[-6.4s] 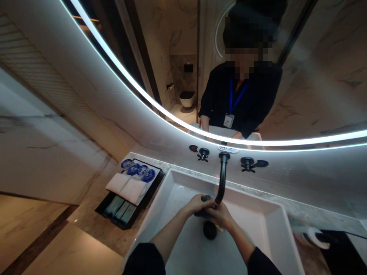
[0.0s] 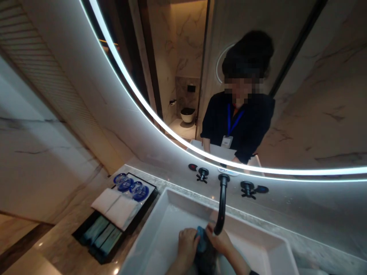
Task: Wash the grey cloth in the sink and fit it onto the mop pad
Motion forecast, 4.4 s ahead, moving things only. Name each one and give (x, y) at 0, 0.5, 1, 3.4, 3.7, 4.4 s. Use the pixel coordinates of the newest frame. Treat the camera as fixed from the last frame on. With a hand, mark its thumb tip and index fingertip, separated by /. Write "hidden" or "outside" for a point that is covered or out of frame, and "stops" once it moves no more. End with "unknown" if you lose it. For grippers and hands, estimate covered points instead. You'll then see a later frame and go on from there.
grey cloth: (204, 251) (206, 243) (209, 245) (205, 235) (207, 232) hidden
left hand: (197, 237)/(199, 238) (202, 219)/(200, 221) (208, 244)/(210, 239) (201, 219)/(212, 228) (208, 224)/(204, 219) (211, 233)/(209, 233)
right hand: (206, 228)/(205, 229) (213, 226)/(215, 237) (219, 234)/(215, 231) (216, 233)/(216, 224) (210, 239)/(208, 225) unknown

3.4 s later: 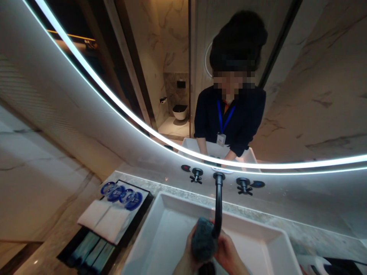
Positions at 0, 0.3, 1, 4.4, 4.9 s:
grey cloth: (204, 240) (206, 235) hidden hidden (211, 259)
left hand: (199, 222)/(210, 231) (206, 227)/(202, 221) (210, 235)/(208, 235) unknown
right hand: (215, 237)/(214, 226) (209, 242)/(207, 227) unknown

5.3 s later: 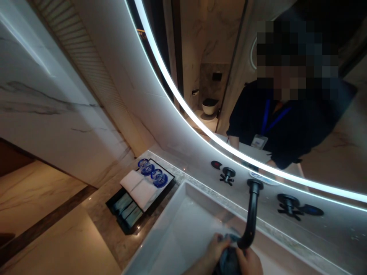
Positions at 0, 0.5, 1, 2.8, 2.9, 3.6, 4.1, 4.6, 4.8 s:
grey cloth: (229, 257) (226, 249) (222, 236) (220, 239) (225, 238) (240, 253) (227, 231) (203, 224) (185, 241)
left hand: (232, 243)/(227, 237) (238, 247)/(239, 238) (212, 218)/(211, 211) (223, 225)/(219, 234) (225, 227)/(221, 233) (233, 234)/(245, 252) (235, 236)/(229, 217) (185, 215)/(186, 212) (173, 224)/(173, 221)
right hand: (235, 245)/(232, 249) (237, 247)/(231, 231) (243, 242)/(234, 238) unknown

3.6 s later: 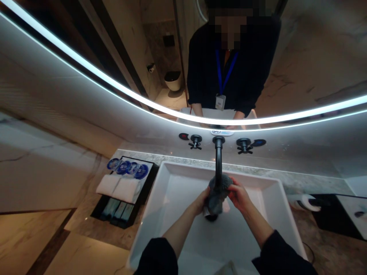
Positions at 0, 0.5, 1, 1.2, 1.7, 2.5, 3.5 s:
grey cloth: (217, 196) (208, 185) (189, 190) (178, 208) (198, 233) hidden (201, 190)
left hand: (209, 186)/(222, 193) (212, 187)/(207, 175) (168, 190)/(170, 188) (159, 202)/(160, 201) (163, 214)/(164, 211) (187, 210)/(188, 206) (197, 182)/(198, 181)
right hand: (228, 187)/(224, 181) (218, 195)/(218, 183) (186, 192)/(188, 179) (167, 216)/(162, 204) (193, 237)/(187, 235) unknown

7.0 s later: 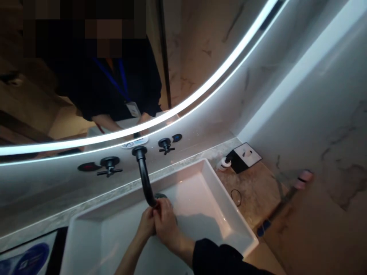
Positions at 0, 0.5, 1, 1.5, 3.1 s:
grey cloth: (160, 201) (158, 213) (158, 205) (166, 208) (152, 237)
right hand: (157, 212)/(154, 205) (157, 211)/(156, 205) (149, 217)/(140, 221) (170, 205)/(171, 198) (159, 205)/(160, 212)

